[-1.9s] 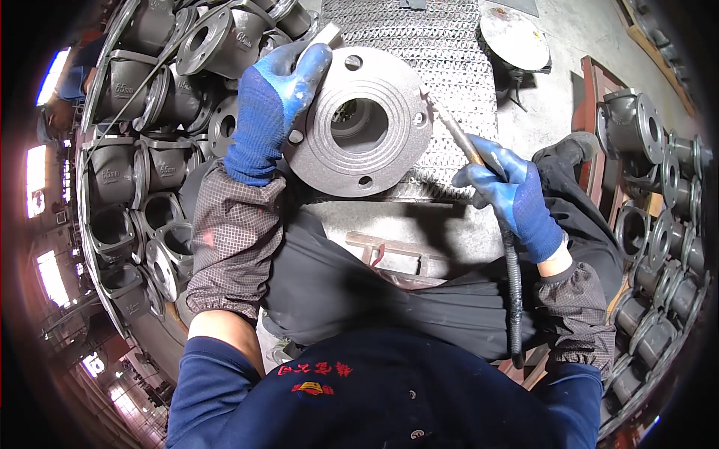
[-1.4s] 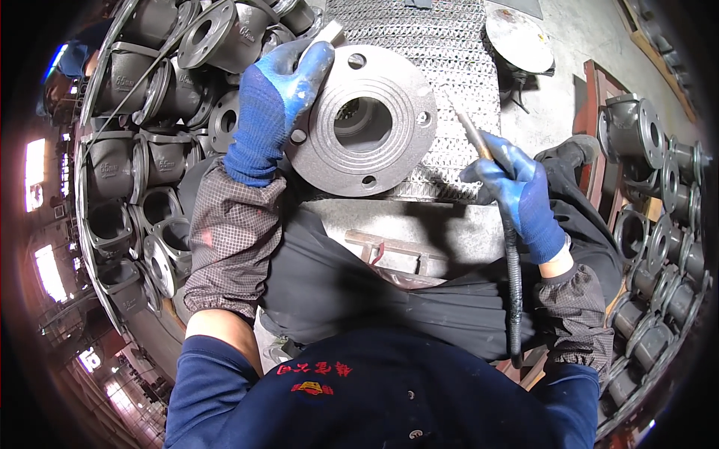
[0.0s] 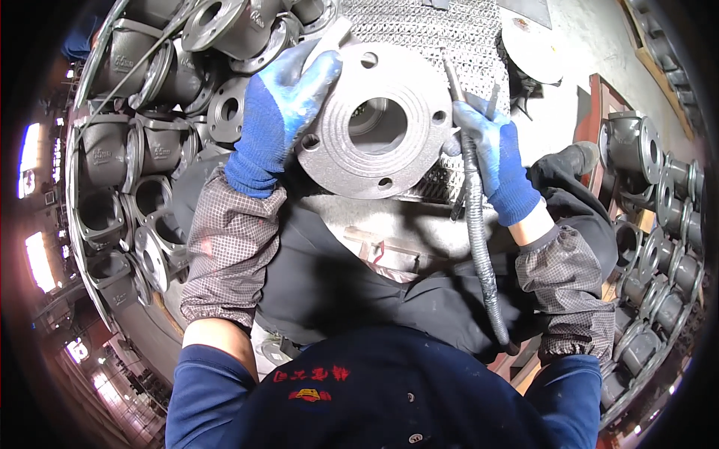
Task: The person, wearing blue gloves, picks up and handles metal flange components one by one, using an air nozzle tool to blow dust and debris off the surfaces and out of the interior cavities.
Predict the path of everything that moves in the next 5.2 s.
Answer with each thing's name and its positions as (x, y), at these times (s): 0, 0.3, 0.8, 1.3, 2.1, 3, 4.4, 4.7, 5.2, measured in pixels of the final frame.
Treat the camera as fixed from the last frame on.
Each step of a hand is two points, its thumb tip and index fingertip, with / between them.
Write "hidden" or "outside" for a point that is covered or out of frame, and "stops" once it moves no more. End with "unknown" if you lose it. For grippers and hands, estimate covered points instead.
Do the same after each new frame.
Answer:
flanged metal valve body: (375, 119) (364, 103) (382, 97) (422, 103) (423, 90) (396, 92) (397, 88) (405, 90) (404, 89)
pneumatic pen tool with hose: (462, 107) (456, 96) (456, 87) (496, 171) (501, 112) (458, 171) (462, 88) (467, 88) (477, 70)
flat metal hand file: (485, 123) (483, 103) (489, 102) (520, 126) (526, 105) (483, 123) hidden hidden hidden
left hand: (341, 58)/(331, 41) (311, 58)/(307, 42) (348, 99)/(366, 60) (318, 77)/(333, 68) (364, 37)/(377, 36) (372, 84)/(321, 50) (360, 56)/(372, 35) (366, 60)/(381, 38) (362, 53)/(383, 21)
right hand: (462, 102)/(451, 98) (452, 95)/(445, 91) (451, 90)/(443, 74) (501, 119)/(493, 111) (505, 96)/(495, 96) (459, 116)/(454, 115) (474, 92)/(457, 79) (481, 94)/(462, 84) (495, 80)/(475, 64)

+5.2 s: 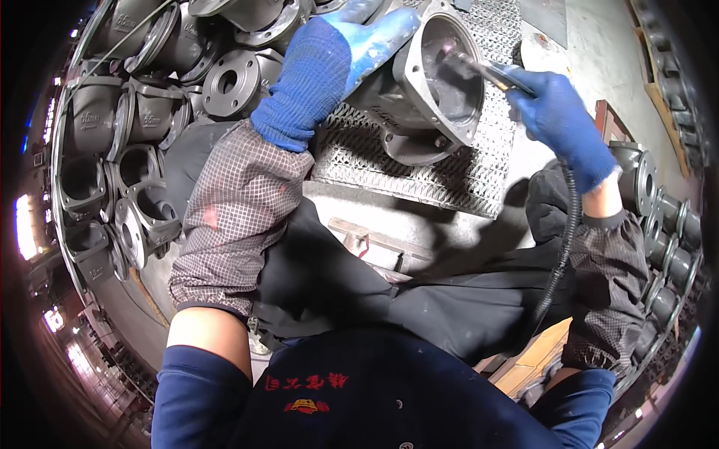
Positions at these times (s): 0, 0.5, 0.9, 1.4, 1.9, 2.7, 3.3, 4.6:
flanged metal valve body: (418, 84) (437, 16) (420, 76) (403, 70) (414, 71) (413, 72) (418, 75) (399, 85)
pneumatic pen tool with hose: (497, 79) (362, 28) (363, 48) (335, 48) (327, 50) (353, 43) (368, 43) (374, 48)
flat metal hand file: hidden hidden (580, 71) (549, 134) (557, 125) (546, 79) (522, 72) (526, 59)
left hand: (384, 40)/(413, 11) (332, 8)/outside (354, 38)/outside (353, 44)/outside (324, 40)/(335, 8) (351, 21)/outside (372, 12)/(374, 4) outside/(395, 13)
right hand: (514, 91)/(496, 72) (368, 40)/(363, 25) (553, 60)/(509, 40) (548, 140)/(546, 122) (558, 136)/(559, 119) (554, 100)/(544, 71) (492, 66)/(472, 56) (486, 71)/(484, 67)

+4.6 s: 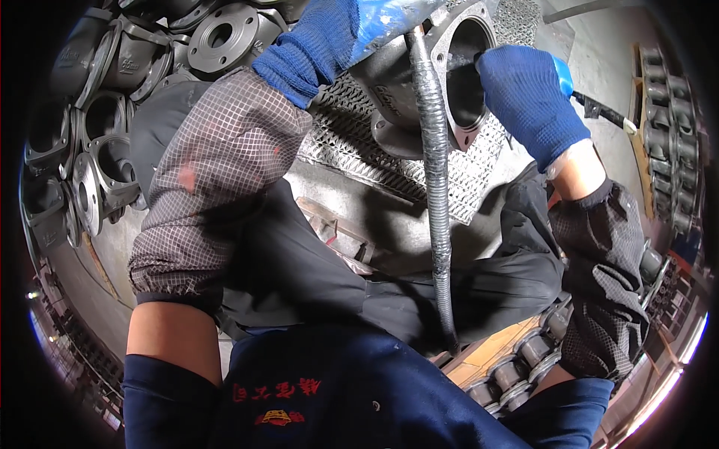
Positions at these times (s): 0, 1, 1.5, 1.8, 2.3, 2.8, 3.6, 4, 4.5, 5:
pneumatic pen tool with hose: (413, 36) (405, 28) (407, 31) (410, 34) (407, 31) (404, 33) (405, 37) (404, 33) (392, 27) (395, 31)
flat metal hand file: (539, 85) (532, 99) (534, 86) (540, 76) (545, 98) (540, 90) (551, 80) (555, 85) (554, 96) (553, 107)
left hand: outside/(445, 9) outside/(432, 7) outside/(434, 4) outside/(432, 3) outside/(433, 1) outside/(427, 1) outside/(424, 3) outside/(421, 1) outside/(406, 1) outside
right hand: (498, 85)/(496, 81) (484, 85)/(490, 86) (484, 90)/(482, 82) (493, 70)/(489, 65) (498, 82)/(492, 79) (505, 70)/(491, 60) (508, 63)/(492, 49) (512, 73)/(499, 67) (434, 72)/(431, 67) (430, 66)/(417, 57)

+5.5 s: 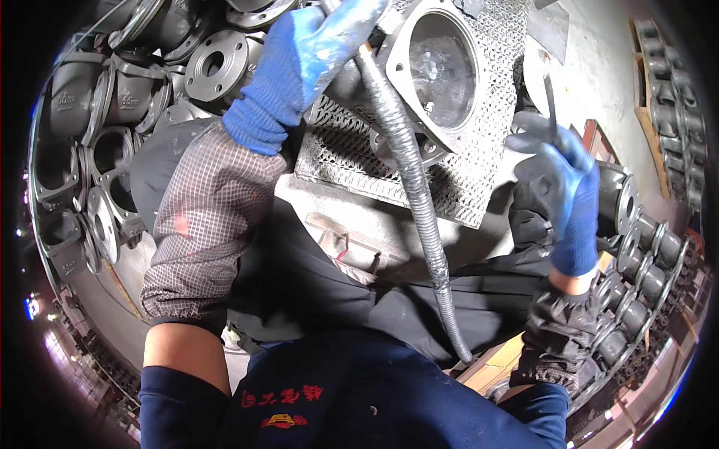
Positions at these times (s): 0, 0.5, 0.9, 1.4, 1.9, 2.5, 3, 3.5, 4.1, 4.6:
flanged metal valve body: (418, 81) (426, 72) (396, 59) (349, 71) (371, 71) (397, 116) (406, 112) stops
pneumatic pen tool with hose: (364, 52) (347, 86) (355, 70) (501, 92) (449, 141) (486, 147) (391, 137) (375, 123) (362, 131) (370, 128)
flat metal hand file: (552, 118) (541, 123) (532, 127) (520, 132) (460, 105) (509, 123) (420, 147) (400, 126) (386, 135) (404, 133)
left hand: (371, 12)/(380, 14) (369, 84)/(345, 22) (270, 20)/(319, 21) (277, 73)/(277, 42) (291, 47)/(296, 17) (339, 38)/(359, 43) (334, 47)/(356, 60) (326, 52)/(352, 57) (326, 46)/(354, 61) (326, 47)/(355, 64)
right hand: (543, 149)/(526, 127) (409, 166)/(425, 114) (383, 140)/(377, 92) (523, 100)/(483, 90) (451, 91)/(431, 86) (487, 113)/(478, 107) (402, 162)/(394, 151) (383, 140)/(370, 123) (365, 144)/(363, 123) (372, 144)/(367, 125)

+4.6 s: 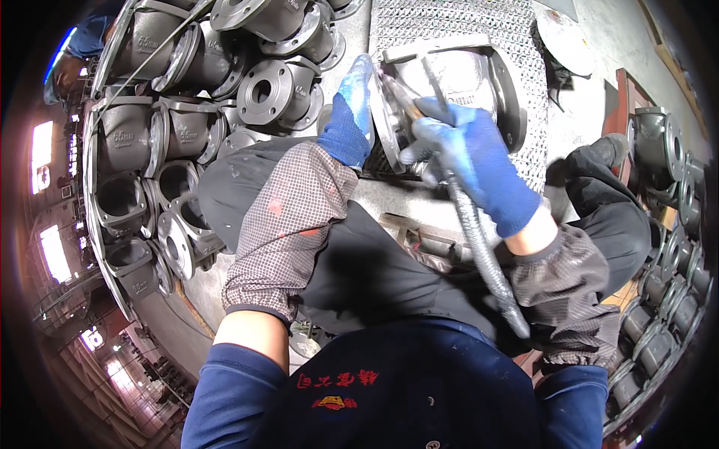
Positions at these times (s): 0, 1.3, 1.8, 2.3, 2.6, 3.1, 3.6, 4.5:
flanged metal valve body: (447, 92) (454, 99) (445, 101) (434, 82) (435, 83) (438, 107) (437, 107) (446, 99)
pneumatic pen tool with hose: (415, 112) (417, 122) (564, 83) (515, 80) (515, 88) (519, 142) (510, 150) (528, 68)
flat metal hand file: (445, 110) (444, 121) (591, 113) (535, 78) (529, 77) (520, 123) (514, 126) (545, 50)
left hand: (358, 55)/(388, 64) (365, 69)/(391, 76) (365, 56)/(393, 54) (346, 51)/(378, 54) (349, 55)/(372, 54) (384, 83)/(384, 40) (387, 97)/(379, 52) (385, 89)/(388, 48)
right hand: (419, 123)/(412, 112) (421, 138)/(419, 116) (568, 90)/(556, 81) (512, 71)/(509, 66) (508, 67)/(504, 68) (503, 111)/(493, 108) (499, 115)/(488, 103) (545, 73)/(522, 59)

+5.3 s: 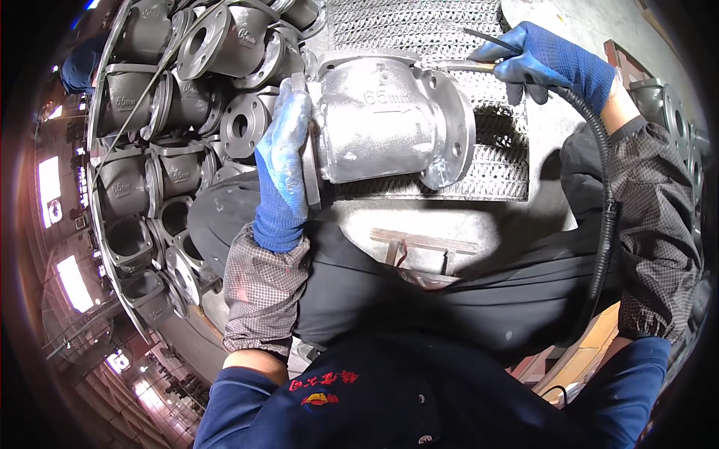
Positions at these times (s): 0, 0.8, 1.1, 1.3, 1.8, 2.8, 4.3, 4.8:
flanged metal valve body: (384, 121) (380, 125) (381, 131) (382, 124) (362, 102) (383, 103) (374, 94) (362, 95)
pneumatic pen tool with hose: (485, 67) (493, 72) (516, 111) (484, 159) (469, 107) (493, 79) (312, 182) (470, 165)
flat metal hand file: (508, 45) (519, 64) (537, 136) (494, 149) (465, 124) (520, 73) (364, 216) (506, 184)
left hand: (313, 126)/(304, 89) (317, 126)/(306, 88) (311, 121)/(309, 91) (309, 114)/(309, 84) (272, 54)/(298, 37) (330, 101)/(307, 60) (269, 80)/(299, 59) (270, 55)/(294, 46)
right hand: (505, 69)/(483, 56) (508, 79)/(489, 61) (523, 102)/(496, 95) (475, 131)/(467, 122) (467, 69)/(447, 74) (486, 73)/(480, 67) (334, 174)/(303, 185) (470, 191)/(447, 171)

